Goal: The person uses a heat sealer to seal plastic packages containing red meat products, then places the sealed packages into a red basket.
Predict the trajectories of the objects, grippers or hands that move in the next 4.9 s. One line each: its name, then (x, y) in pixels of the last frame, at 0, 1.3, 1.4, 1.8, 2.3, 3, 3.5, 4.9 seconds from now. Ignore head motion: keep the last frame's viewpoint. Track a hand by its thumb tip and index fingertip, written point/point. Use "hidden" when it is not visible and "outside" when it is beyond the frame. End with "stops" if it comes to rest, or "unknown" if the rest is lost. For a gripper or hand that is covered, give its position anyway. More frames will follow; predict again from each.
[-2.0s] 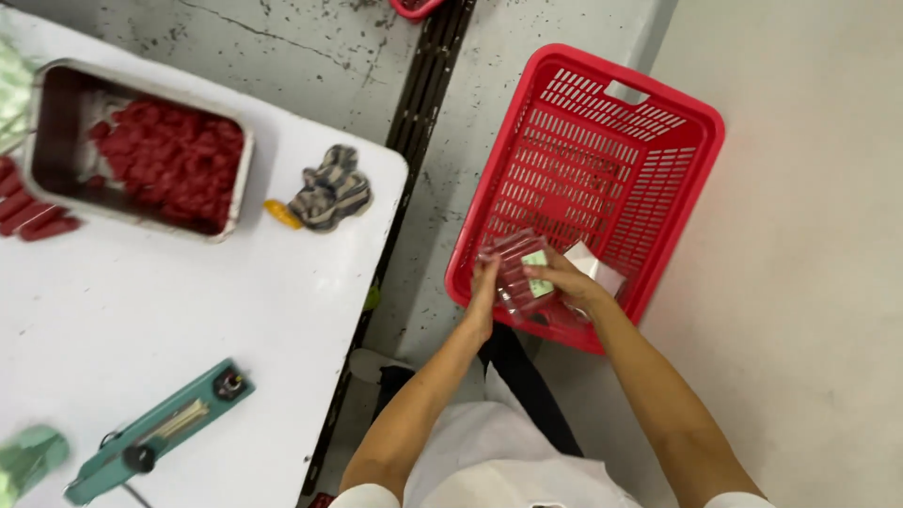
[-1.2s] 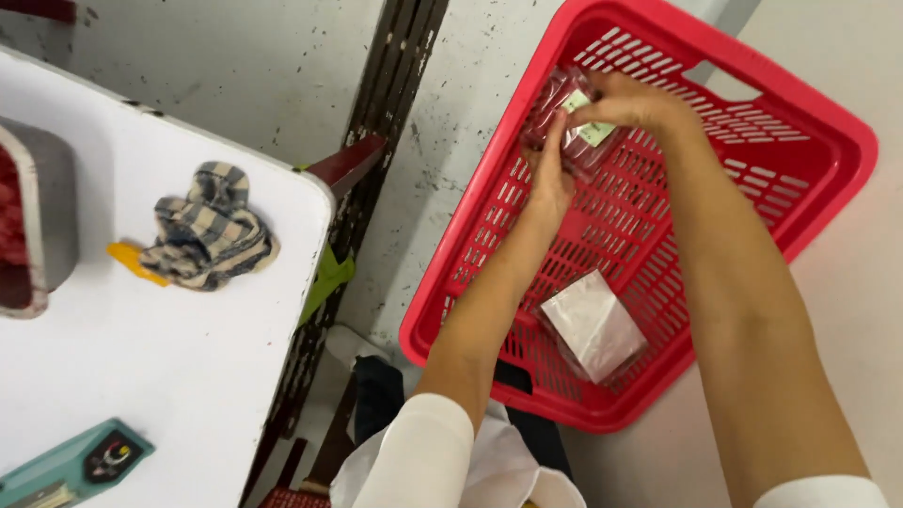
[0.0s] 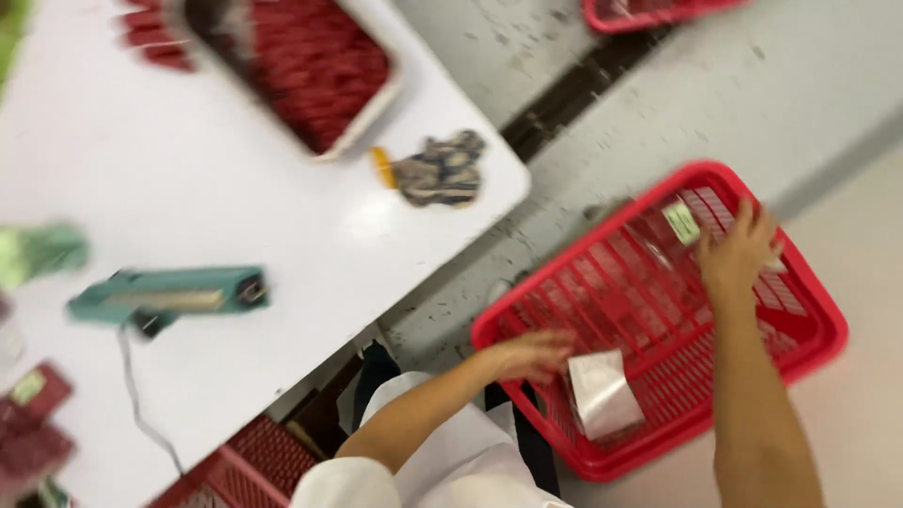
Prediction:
stack of red sausage packs: hidden (10, 470) (21, 459) (80, 427) (72, 437) (77, 431) (71, 437) (71, 437)
red sausage pack with green label: hidden (53, 382) (53, 382) (59, 409) (27, 446) (27, 446) (120, 394) (149, 334)
red sausage pack with green label: hidden outside outside outside (37, 402) (32, 403) stops
teal heat sealer: (169, 296) (169, 296) (169, 296) (169, 296) (169, 296) (169, 296) (169, 296) (194, 284)
left hand: (565, 353)/(575, 337) outside/(42, 485) outside/(44, 459) (49, 433)/(92, 425) (47, 469)/(96, 463) (113, 419)/(93, 438) (171, 404)/(178, 401) (174, 303)/(199, 296)
right hand: (705, 228)/(743, 198) outside/(26, 367) outside/(26, 370) outside/(40, 369) (78, 405)/(106, 347) (80, 399)/(74, 350) (173, 370)/(184, 341) (222, 280)/(246, 264)

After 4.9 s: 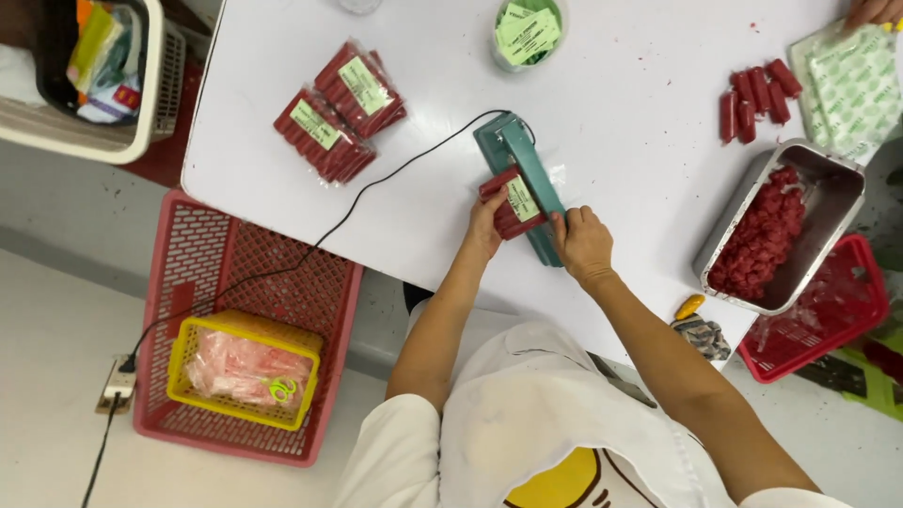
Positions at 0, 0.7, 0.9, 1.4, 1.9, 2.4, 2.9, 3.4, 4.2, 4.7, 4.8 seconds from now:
red sausage pack with green label: (512, 202) (512, 196) (513, 195) (509, 196) (495, 214) (421, 221) (413, 208) stops
red sausage pack with green label: (358, 87) (358, 87) (358, 87) (358, 87) (358, 87) (358, 87) (380, 106) (488, 238) (506, 195) stops
left hand: (513, 181)/(506, 181) (514, 182)/(498, 188) (516, 178)/(503, 183) (512, 178)/(496, 178) (489, 211)/(488, 197) (421, 198)/(422, 195) (381, 182)/(389, 180) (490, 211)/(493, 205) (503, 169)/(500, 174) (490, 165)/(487, 179) (504, 166)/(498, 173)
right hand: (553, 216)/(570, 226) (558, 213)/(565, 224) (559, 213)/(565, 225) (562, 208)/(567, 220) (577, 202)/(583, 201) (434, 191)/(444, 165) (381, 115)/(402, 105) (549, 206)/(562, 202) (558, 209)/(566, 225) (562, 207)/(567, 223) (566, 205)/(569, 221)

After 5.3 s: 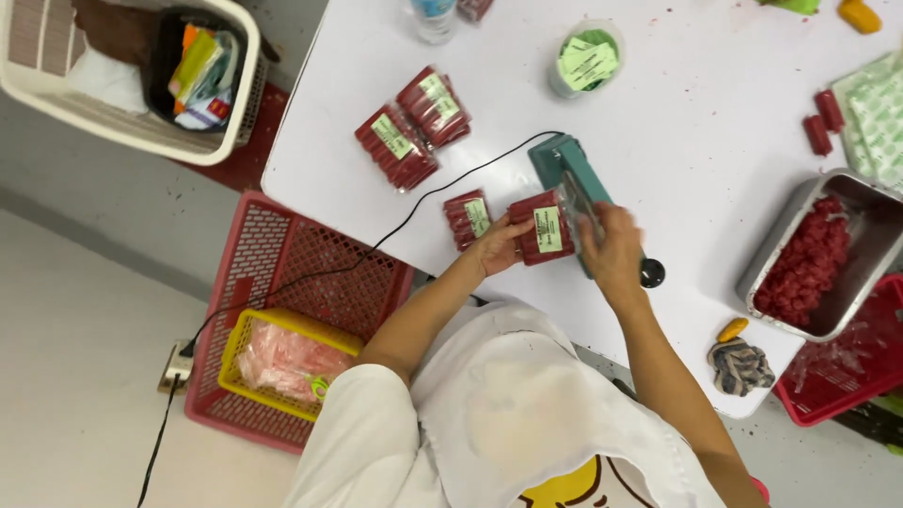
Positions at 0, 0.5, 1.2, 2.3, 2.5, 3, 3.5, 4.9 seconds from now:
red sausage pack with green label: (542, 229) (471, 221) (470, 212) (470, 212) (470, 212) (470, 212) (470, 212) hidden
red sausage pack with green label: (433, 104) (433, 104) (513, 214) (560, 213) (561, 211) (562, 211) (555, 222) (467, 206)
red sausage pack with green label: hidden hidden (433, 105) (433, 105) (433, 105) (433, 105) (433, 105) (475, 157)
left hand: (545, 213)/(539, 205) (481, 230)/(445, 212) (512, 187)/(520, 185) (558, 195)/(550, 195) (559, 190)/(552, 193) (538, 182)/(529, 196) (544, 221)/(539, 209) (442, 186)/(441, 187)
right hand: (581, 219)/(594, 207) (476, 152)/(489, 124) (509, 217)/(519, 205) (605, 228)/(611, 238) (603, 229)/(608, 241) (603, 229)/(607, 240) (619, 222)/(627, 227) (475, 162)/(491, 161)

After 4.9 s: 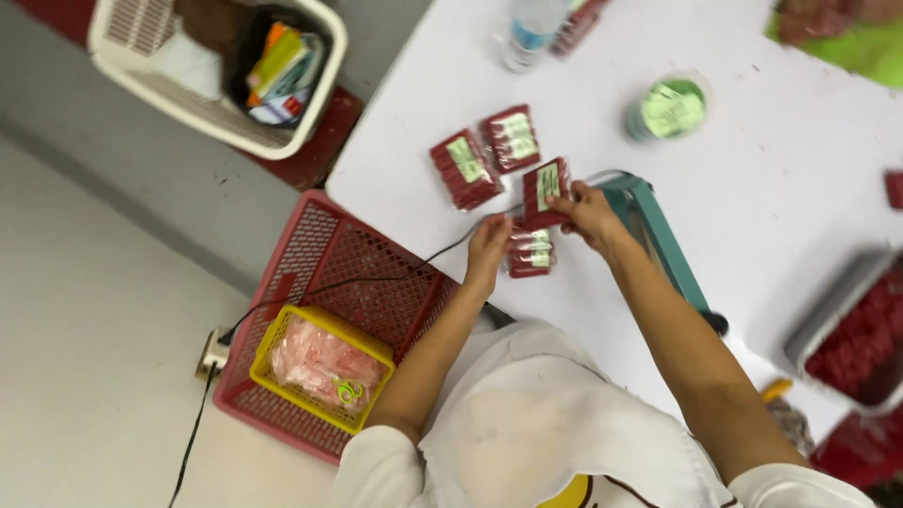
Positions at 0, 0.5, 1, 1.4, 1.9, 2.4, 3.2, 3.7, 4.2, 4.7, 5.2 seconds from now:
red sausage pack with green label: (546, 193) (617, 284) (616, 257) (626, 252) (622, 250) (619, 252) (518, 267) (523, 260) (530, 248) (534, 247) (537, 242)
red sausage pack with green label: (511, 138) (511, 138) (511, 138) (511, 138) (511, 138) (511, 138) (511, 138) (511, 138) (511, 138) (511, 138) (540, 169)
teal heat sealer: (657, 247) (657, 247) (643, 243) (637, 237) (636, 235) (638, 240) (648, 251) stops
left hand: (511, 218)/(506, 218) (617, 264)/(615, 258) (614, 237)/(608, 240) (613, 239)/(603, 248) (612, 231)/(595, 236) (612, 237)/(601, 238) (526, 251)/(505, 242) (526, 249)/(503, 245) (534, 231)/(504, 229) (533, 234)/(496, 234) (504, 206)/(490, 203)
right hand: (543, 197)/(558, 197) (669, 263)/(683, 264) (658, 278)/(668, 290) (659, 274)/(661, 287) (662, 271)/(662, 283) (676, 269)/(671, 284) (531, 262)/(541, 250) (519, 256)/(543, 242) (536, 226)/(551, 229) (535, 163)/(548, 155) (531, 176)/(541, 168)

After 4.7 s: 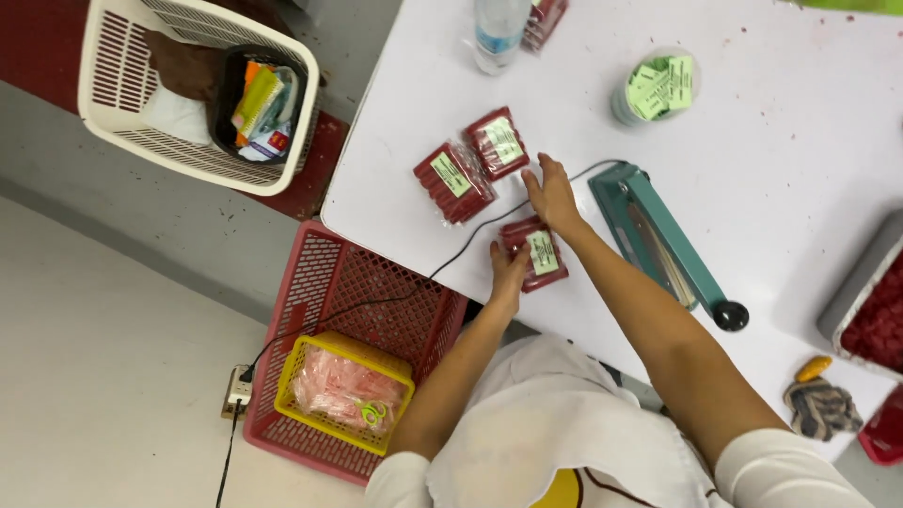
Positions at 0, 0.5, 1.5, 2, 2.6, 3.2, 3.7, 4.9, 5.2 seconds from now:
red sausage pack with green label: (498, 143) (531, 174) (628, 254) (628, 252) (630, 246) (624, 252) (573, 287) (624, 329) (730, 459)
teal heat sealer: (657, 240) (657, 240) (648, 234) (635, 232) (630, 226) (637, 231) (659, 236) stops
left hand: (532, 241)/(496, 243) (498, 218)/(486, 214) (622, 244)/(611, 235) (620, 234)/(608, 232) (610, 228)/(595, 234) (612, 248)/(599, 236) (550, 263)/(547, 254) (596, 272)/(608, 292) (721, 423)/(684, 409)
right hand: (526, 168)/(540, 155) (523, 182)/(534, 171) (682, 261)/(691, 268) (671, 264)/(677, 274) (668, 261)/(671, 271) (681, 258)/(683, 272) (570, 284)/(578, 263) (659, 341)/(647, 313) (704, 436)/(697, 417)

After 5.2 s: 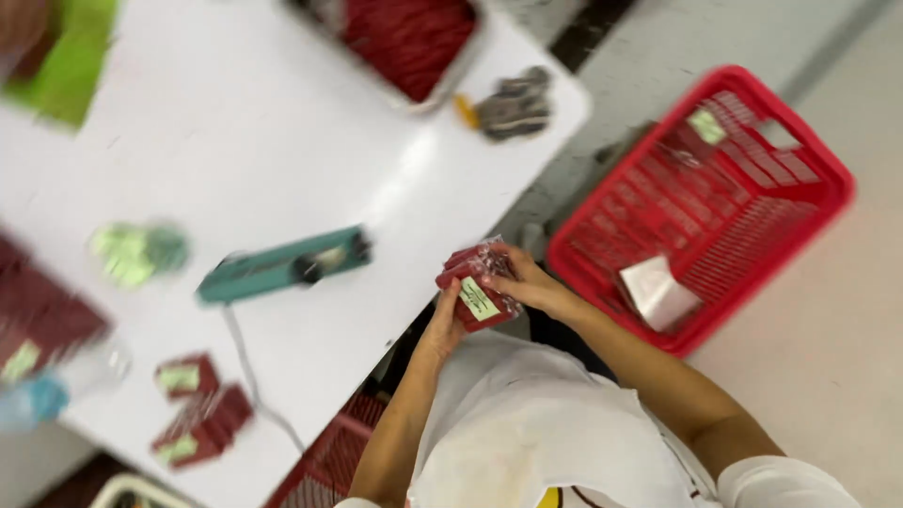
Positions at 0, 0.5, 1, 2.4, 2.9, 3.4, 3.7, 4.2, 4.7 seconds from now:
red sausage pack with green label: (476, 292) (668, 222) (755, 149) (715, 168) hidden hidden hidden hidden hidden
red sausage pack with green label: (186, 375) (186, 375) (186, 375) (186, 375) (186, 375) (201, 353) (217, 373) (315, 352) (292, 285)
teal heat sealer: (282, 267) (282, 267) (282, 267) (282, 267) (282, 267) (282, 267) (282, 267) (291, 267) (311, 243)
left hand: (460, 269)/(475, 265) (648, 217)/(628, 230) (728, 159)/(675, 173) (534, 244)/(550, 238) (253, 406)/(269, 404) (225, 427)/(227, 423) (214, 365)/(227, 344) (303, 341)/(319, 323) (282, 277)/(295, 271)
right hand: (481, 278)/(493, 249) (645, 228)/(662, 212) (727, 167)/(716, 147) (608, 110)/(604, 103) (233, 360)/(231, 356) (213, 355)/(216, 334) (245, 366)/(227, 342) (296, 254)/(278, 235) (323, 238)/(342, 220)

